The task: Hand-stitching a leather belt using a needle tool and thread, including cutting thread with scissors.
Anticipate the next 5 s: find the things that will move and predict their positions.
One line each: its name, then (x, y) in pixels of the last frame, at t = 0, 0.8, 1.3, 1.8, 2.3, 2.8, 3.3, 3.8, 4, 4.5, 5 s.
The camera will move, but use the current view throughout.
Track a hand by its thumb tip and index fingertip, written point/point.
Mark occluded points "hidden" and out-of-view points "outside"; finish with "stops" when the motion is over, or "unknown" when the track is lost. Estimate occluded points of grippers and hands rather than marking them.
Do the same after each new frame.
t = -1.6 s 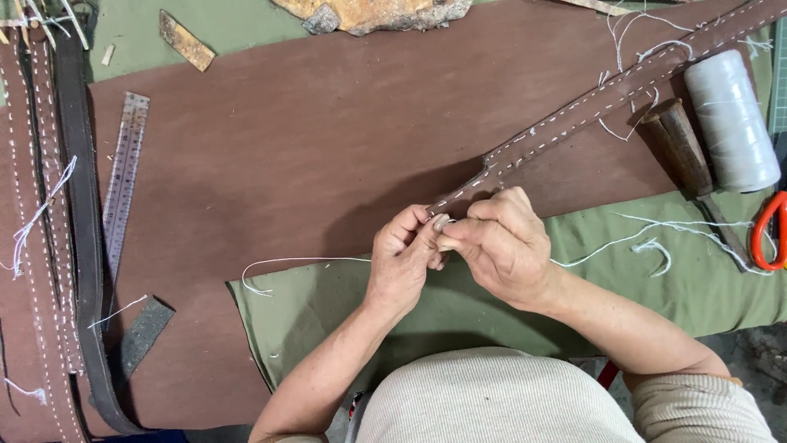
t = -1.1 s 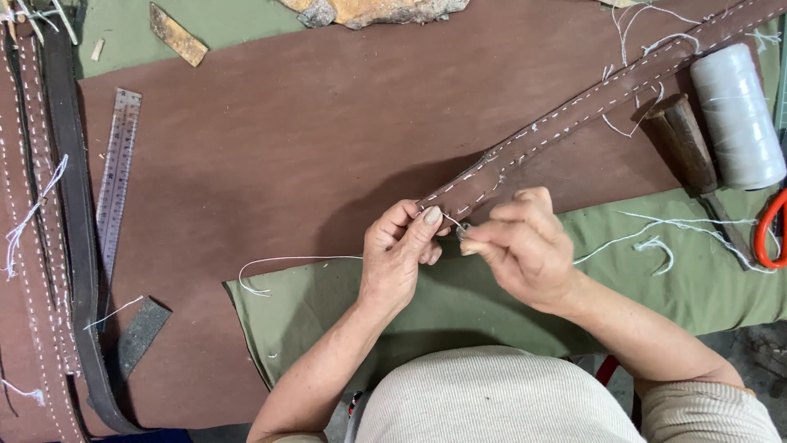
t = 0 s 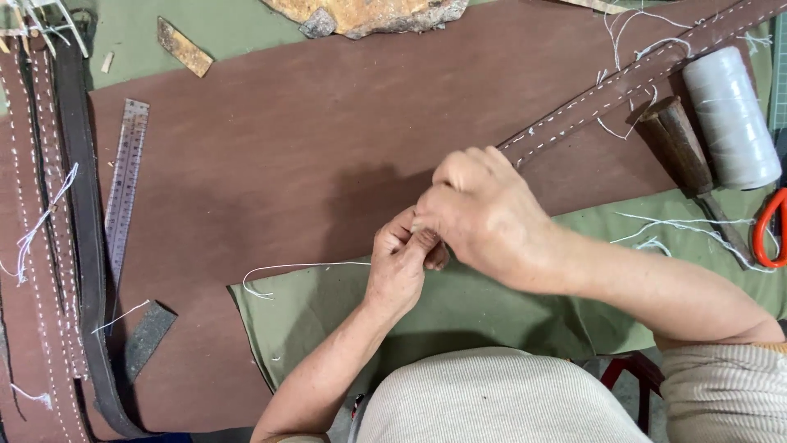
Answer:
wooden-handled stitching awl: hidden (477, 241) (468, 247) (460, 238) (469, 258) (477, 266) (482, 257) (478, 267) (474, 262) (486, 243) (478, 251)
left hand: (438, 220)/(437, 241) (450, 220)/(459, 210) (446, 215)/(448, 211) (432, 195)/(434, 198) (434, 198)/(436, 203) (439, 205)/(440, 208) (434, 201)/(436, 204) (428, 199)/(432, 203) (428, 204)/(433, 205) (429, 204)/(436, 211) (403, 188)/(406, 200)
right hand: (413, 213)/(433, 216) (480, 197)/(485, 193) (452, 193)/(459, 196) (505, 208)/(494, 211) (470, 248)/(461, 273) (472, 264)/(467, 269) (463, 264)/(479, 245) (487, 262)/(459, 264) (479, 262)/(459, 258) (473, 248)/(489, 233) (468, 262)/(481, 238)

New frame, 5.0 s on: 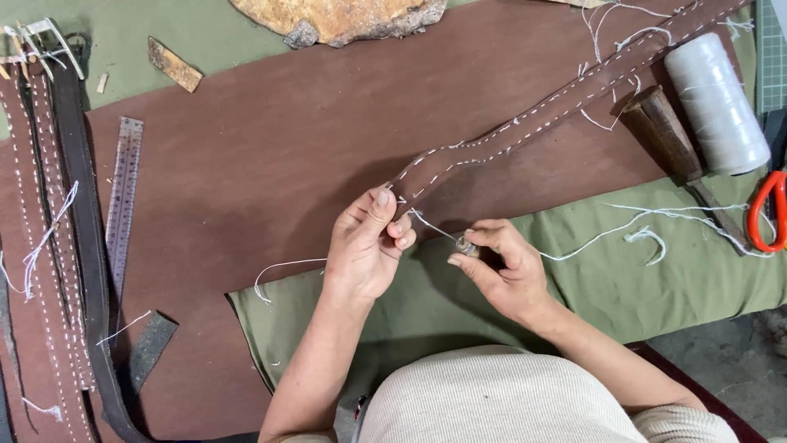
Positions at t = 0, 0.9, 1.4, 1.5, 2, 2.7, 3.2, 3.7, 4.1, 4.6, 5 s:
brown leather strap with white stitching: (547, 113) (543, 112) (529, 91) (536, 90) (533, 89) stops
wooden-handled stitching awl: (466, 247) (465, 249) (525, 238) (510, 240) (457, 219) (509, 218) (478, 212) (480, 219) (464, 251) (458, 249) (452, 254)
left hand: (386, 189)/(390, 201) (379, 185)/(383, 198) (357, 175)/(365, 186) (367, 181)/(375, 191) (390, 196)/(398, 199) (398, 198)/(405, 196) (412, 226)/(410, 195) (408, 225)/(401, 190) (405, 222)/(396, 187) (411, 223)/(400, 188) (404, 221)/(392, 185)
right hand: (456, 259)/(468, 234) (472, 248)/(462, 236) (503, 242)/(497, 234) (473, 247)/(479, 227) (421, 225)/(429, 220) (464, 213)/(473, 185) (432, 214)/(447, 221) (462, 218)/(458, 199) (451, 254)/(442, 239) (440, 250)/(434, 234) (457, 268)/(441, 246)

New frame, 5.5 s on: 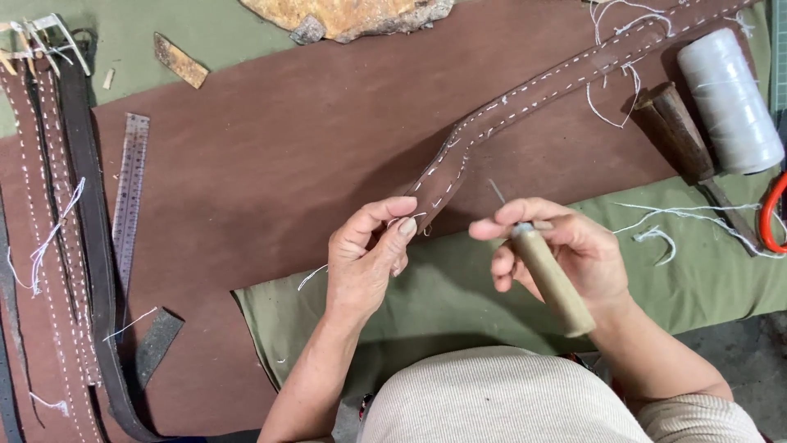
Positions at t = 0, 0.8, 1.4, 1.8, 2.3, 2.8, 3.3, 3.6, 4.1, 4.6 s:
brown leather strap with white stitching: (544, 87) (541, 86) (542, 87) (539, 85) (536, 84) (533, 86) (531, 87) (536, 97) (547, 110) (551, 115)
wooden-handled stitching awl: (539, 258) (483, 256) (482, 262) (593, 233) (530, 170) (525, 173) (499, 170) (450, 142) (431, 164) (413, 166)
left hand: (409, 224)/(408, 202) (406, 226)/(403, 194) (400, 224)/(410, 221) (403, 231)/(417, 236) (404, 235)/(417, 237) (405, 236)/(419, 238) (415, 236)/(423, 233) (413, 234)/(417, 231) (418, 244)/(419, 232) (423, 230)/(420, 223)
right hand: (533, 225)/(501, 217) (446, 208)/(467, 231) (443, 218)/(465, 234) (512, 215)/(489, 214) (460, 194)/(468, 207) (453, 197)/(462, 209) (427, 213)/(444, 224) (406, 218)/(424, 231) (407, 211)/(425, 232) (401, 197)/(420, 227)

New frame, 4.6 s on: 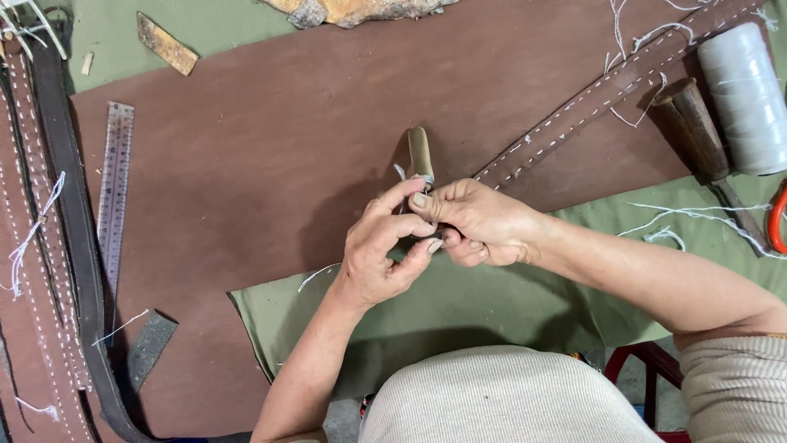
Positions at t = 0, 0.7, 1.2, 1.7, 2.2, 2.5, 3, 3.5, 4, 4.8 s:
brown leather strap with white stitching: (573, 113) (586, 102) (583, 95) (575, 87) (574, 89) (561, 84) (558, 86) (628, 112) (612, 86) (613, 79)
wooden-handled stitching awl: (422, 165) (407, 132) (409, 125) (405, 122) (407, 123) (398, 121) (400, 125) (411, 136) hidden hidden
length of white stitching thread: (323, 269) (319, 269) (325, 260) (329, 251) (332, 249) (330, 247) (329, 249) (333, 261) (353, 240) (354, 234)
left hand: (433, 234)/(430, 227) (402, 164)/(403, 161) (406, 148)/(411, 159) (398, 143)/(408, 155) (398, 140)/(409, 149) (394, 138)/(404, 150) (394, 144)/(403, 157) (418, 145)/(428, 167) (419, 128)/(436, 155) (415, 137)/(435, 164)
right hand: (408, 197)/(428, 229) (424, 175)/(416, 173) (429, 159)/(427, 176) (423, 163)/(419, 176) (428, 150)/(425, 172) (417, 148)/(418, 172) (419, 154)/(421, 174) (437, 140)/(450, 165) (442, 112)/(438, 152) (455, 109)/(452, 152)

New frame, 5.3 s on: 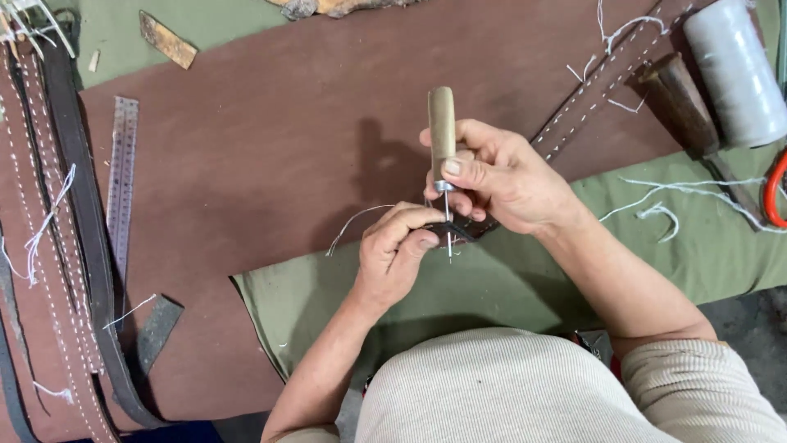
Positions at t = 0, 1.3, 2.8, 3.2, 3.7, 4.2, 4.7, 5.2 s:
brown leather strap with white stitching: (578, 108) (560, 141) (559, 128) (555, 127) (553, 121) (550, 131) (542, 136) (543, 126)
wooden-handled stitching awl: (443, 160) (414, 192) (400, 193) (400, 193) (398, 192) (400, 188) (400, 192) (393, 195)
length of white stitching thread: (363, 212) (350, 199) (340, 197) stops
left hand: (427, 231)/(438, 218) (401, 266)/(398, 252) (416, 202)/(411, 218) (418, 204)/(403, 229) (416, 204)/(401, 227) (418, 201)/(404, 223) (416, 208)/(401, 229) (418, 209)/(400, 233)
right hand: (441, 160)/(428, 144) (407, 206)/(408, 130) (466, 222)/(466, 221) (445, 206)/(433, 202) (445, 189)/(440, 189) (448, 208)/(443, 202) (446, 200)/(421, 200) (434, 187)/(427, 184)

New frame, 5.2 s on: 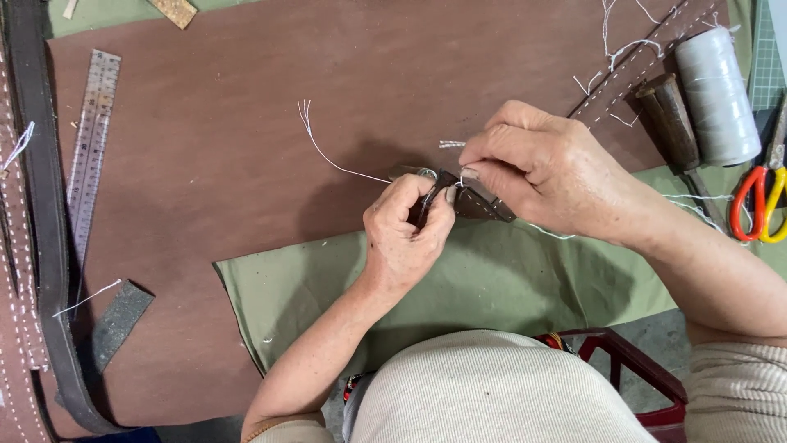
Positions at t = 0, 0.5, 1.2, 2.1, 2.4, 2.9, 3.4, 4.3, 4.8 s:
brown leather strap with white stitching: (588, 112) (582, 128) (574, 140) (572, 148) (589, 144) (581, 142) (581, 144) (581, 140) (580, 137)
wooden-handled stitching awl: (422, 174) (423, 171) (422, 170) (415, 167) (437, 172) (439, 170) (443, 174) (446, 172) (464, 163)
length of white stitching thread: (359, 174) (369, 166) (370, 168) (373, 167) (385, 172) (389, 175) (391, 178) stops
left hand: (445, 191)/(427, 213) (437, 205)/(436, 207) (419, 206)/(426, 204) (409, 223)/(418, 215) (426, 234)/(434, 227) (428, 227)/(440, 222) (440, 231)/(450, 230) (450, 240)/(455, 239) (440, 236)/(441, 226)
right hand: (472, 166)/(464, 163) (463, 199)/(461, 193) (449, 243)/(441, 241) (482, 283)/(477, 260) (499, 137)/(483, 114) (434, 138)/(434, 106) (437, 144)/(431, 118) (443, 144)/(434, 123) (466, 130)/(468, 108)

